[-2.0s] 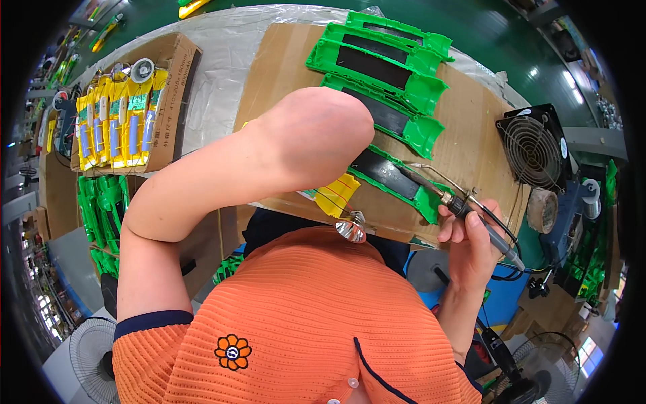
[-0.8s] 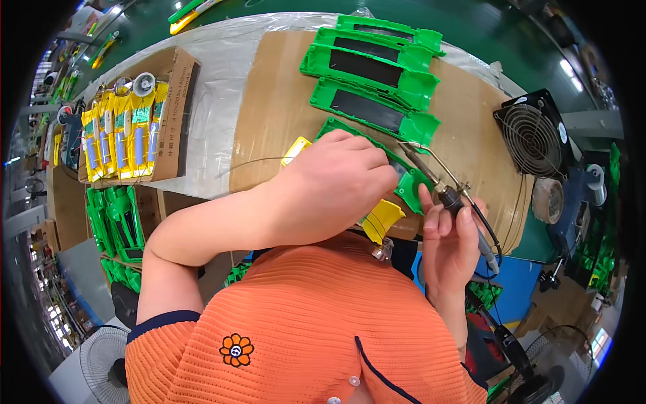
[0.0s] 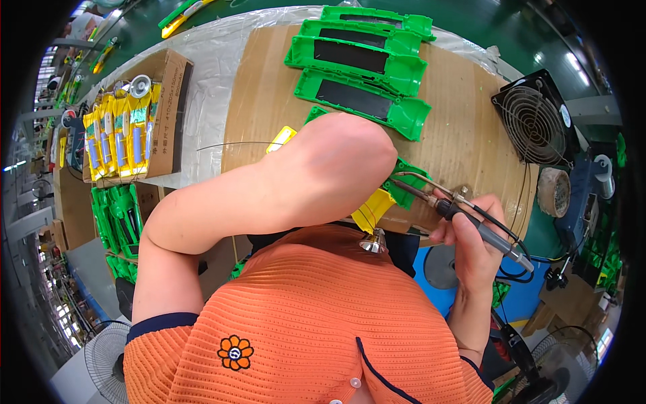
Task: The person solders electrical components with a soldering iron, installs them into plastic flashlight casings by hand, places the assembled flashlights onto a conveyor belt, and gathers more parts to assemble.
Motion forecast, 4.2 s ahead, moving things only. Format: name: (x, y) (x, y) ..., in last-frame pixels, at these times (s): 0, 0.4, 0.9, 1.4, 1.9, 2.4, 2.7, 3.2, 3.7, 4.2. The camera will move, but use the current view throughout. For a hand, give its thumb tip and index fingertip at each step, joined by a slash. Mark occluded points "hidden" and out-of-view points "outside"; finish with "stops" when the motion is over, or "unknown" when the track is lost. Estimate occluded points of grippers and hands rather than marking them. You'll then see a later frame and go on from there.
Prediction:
soldering iron: (448, 210) (446, 206) (461, 209) (465, 179) (472, 190) (447, 213) (432, 219) (418, 220) (415, 224) (479, 200)
yellow flashlight casing with battery: (367, 205) (367, 205) (367, 205) (372, 189) (359, 179) (342, 174) stops
green casing with solar panel: (400, 177) (400, 177) (400, 177) (398, 158) (374, 139) (348, 129) stops
left hand: (369, 172)/(358, 169) (368, 170)/(360, 167) (364, 170)/(360, 166) (363, 152)/(359, 151) (363, 142)/(341, 138) (266, 136)/(268, 120) (318, 175)/(330, 169) (318, 175)/(324, 168) (319, 176)/(324, 168) (320, 182)/(324, 170)
right hand: (457, 217)/(466, 211) (455, 210)/(463, 206) (472, 215)/(475, 213) (481, 189)/(475, 187) (488, 201)/(485, 195) (462, 221)/(462, 211) (445, 225)/(450, 215) (427, 225)/(437, 221) (420, 228)/(432, 225) (490, 209)/(491, 203)

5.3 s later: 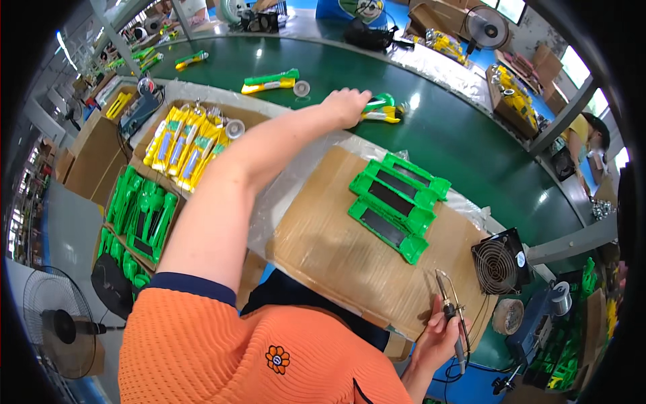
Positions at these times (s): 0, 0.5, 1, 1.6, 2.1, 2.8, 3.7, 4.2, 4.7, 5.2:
soldering iron: (450, 311) (458, 309) (459, 312) (450, 325) (414, 307) (408, 301) (393, 293) (402, 297) (437, 303) (443, 298)
yellow flashlight casing with battery: (380, 115) (351, 116) stops
green casing with solar panel: (376, 103) (348, 108) stops
yellow flashlight casing with battery: (214, 157) (238, 170) (247, 150) (350, 254) (354, 260) stops
left hand: (360, 118)/(366, 98) (235, 169)/(228, 159) (237, 168)/(230, 153) (332, 255)/(347, 237) (337, 253)/(347, 242) (347, 256)/(352, 253) (346, 255)/(349, 251) (346, 254)/(348, 251) (345, 256)/(349, 252) (392, 265)/(394, 259)
right hand: (458, 318)/(455, 322) (465, 315)/(455, 319) (466, 318)/(458, 321) (458, 332)/(456, 330) (425, 312)/(425, 309) (419, 304)/(419, 302) (401, 297)/(407, 298) (410, 300)/(415, 300) (447, 307)/(443, 306) (454, 305)/(454, 301)

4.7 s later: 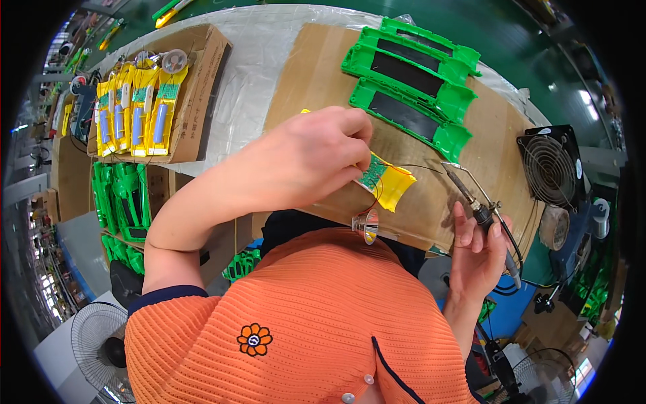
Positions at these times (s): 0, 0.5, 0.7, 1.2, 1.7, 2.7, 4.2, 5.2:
soldering iron: (485, 217) (493, 212) (496, 193) (478, 163) (472, 201) (466, 196) (464, 197) (496, 208)
green casing with solar panel: (408, 117) (408, 117) (407, 112) (406, 120) (429, 173) stops
left hand: (355, 172)/(359, 164) (422, 171)/(423, 160) (415, 167)/(415, 159) (356, 105)/(362, 97) (400, 142)/(401, 143) (392, 143)/(395, 143) stops
right hand: (498, 224)/(492, 221) (507, 222)/(505, 216) (511, 202)/(506, 208) (490, 172)/(491, 168) (486, 204)/(486, 204) (479, 197)/(479, 198) (473, 201)/(478, 200) (507, 214)/(507, 213)

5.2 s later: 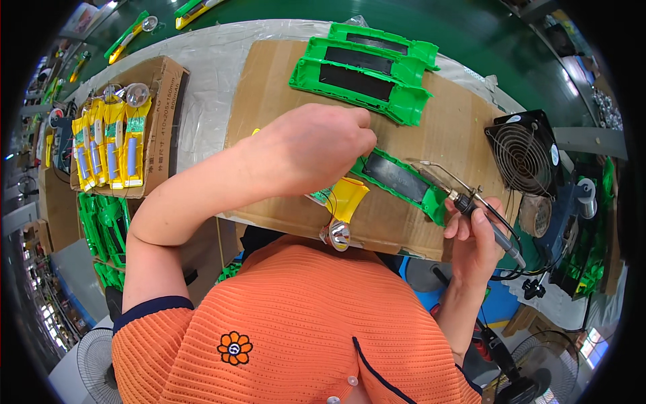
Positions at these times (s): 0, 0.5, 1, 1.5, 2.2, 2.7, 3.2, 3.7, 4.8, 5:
soldering iron: (465, 204) (466, 208) (459, 210) (448, 207) (477, 223) (459, 222) (447, 217) (458, 224) (472, 205) (467, 191)
yellow flashlight casing with battery: (325, 194) (325, 194) (325, 194) (325, 194) (325, 194) (325, 194) (325, 194) (325, 194) (381, 215) (380, 210)
green casing with solar panel: (395, 178) (395, 178) (395, 178) (388, 159) (400, 185) (410, 196) (410, 196) (410, 196) (410, 189) (408, 179)
left hand: (349, 151)/(353, 151) (348, 153)/(354, 148) (346, 183)/(347, 176) (367, 196)/(374, 194) (381, 186)/(379, 181) (386, 180)/(374, 177) (385, 179)/(373, 176) (387, 182)/(376, 179) (382, 175)/(374, 173) (374, 171)/(372, 168)
right hand: (477, 210)/(478, 208) (479, 213)/(479, 213) (473, 218)/(473, 213) (466, 213)/(461, 212) (491, 229)/(489, 225) (467, 228)/(478, 223) (454, 224)/(465, 218) (464, 230)/(474, 226) (488, 212)/(476, 221) (483, 201)/(477, 202)

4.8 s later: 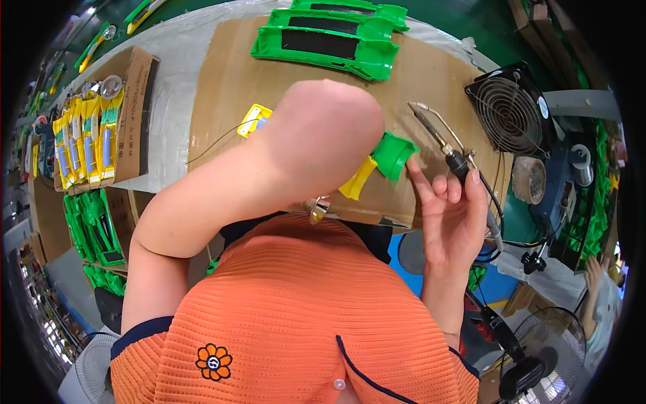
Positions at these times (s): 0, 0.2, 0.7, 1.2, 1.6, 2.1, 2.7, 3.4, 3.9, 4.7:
soldering iron: (458, 165) (451, 149) (471, 171) (467, 170) (472, 174) (427, 223) (411, 206) (400, 203) (397, 204) (470, 184)
yellow flashlight casing with battery: (353, 177) (356, 172) outside stops
green casing with solar panel: (386, 149) (382, 138) (339, 115) (339, 115) (339, 115) (339, 115) (339, 115) (339, 115) (339, 115) (344, 121)
left hand: (353, 136)/(344, 135) (345, 132)/(342, 130) (312, 220)/(339, 206) (331, 232)/(360, 221) (303, 205)/(289, 194) (268, 149)/(280, 134) (306, 163)/(311, 156) (311, 160)/(310, 153) (309, 159)/(311, 152) (309, 108)/(330, 90)
right hand: (477, 171)/(464, 181) (470, 160)/(463, 161) (487, 180)/(478, 188) (483, 178)/(476, 184) (487, 183)/(482, 188) (440, 231)/(441, 223) (429, 211)/(428, 209) (413, 209)/(422, 205) (409, 209)/(417, 208) (484, 193)/(474, 195)

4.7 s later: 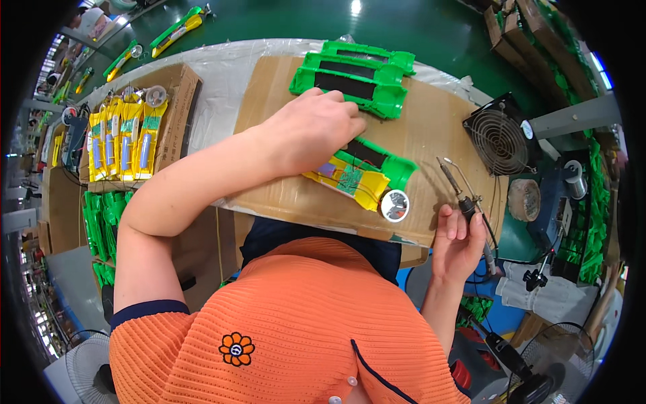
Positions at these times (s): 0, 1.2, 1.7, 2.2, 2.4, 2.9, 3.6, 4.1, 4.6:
soldering iron: (467, 207) (466, 175) (415, 131) (348, 136) (342, 134) (346, 128) (351, 133) stops
green casing with solar panel: (363, 155) outside stops
green open plastic casing frame: hidden hidden hidden hidden (576, 265) (590, 253) (580, 252) (576, 251) (572, 251)
left hand: (336, 142)/(353, 128) (397, 154)/(389, 150) (414, 136)/(421, 146) (351, 149)/(361, 157) (347, 148)/(356, 155) (347, 141)/(355, 147) (354, 150)/(358, 156) stops
right hand: (480, 214)/(471, 216) (481, 202)/(468, 171) (411, 227)/(429, 178) (578, 260)/(579, 272) (580, 261)/(577, 268) (594, 248)/(587, 251) (571, 270)/(577, 266) (569, 269)/(570, 266) (563, 271)/(568, 264)

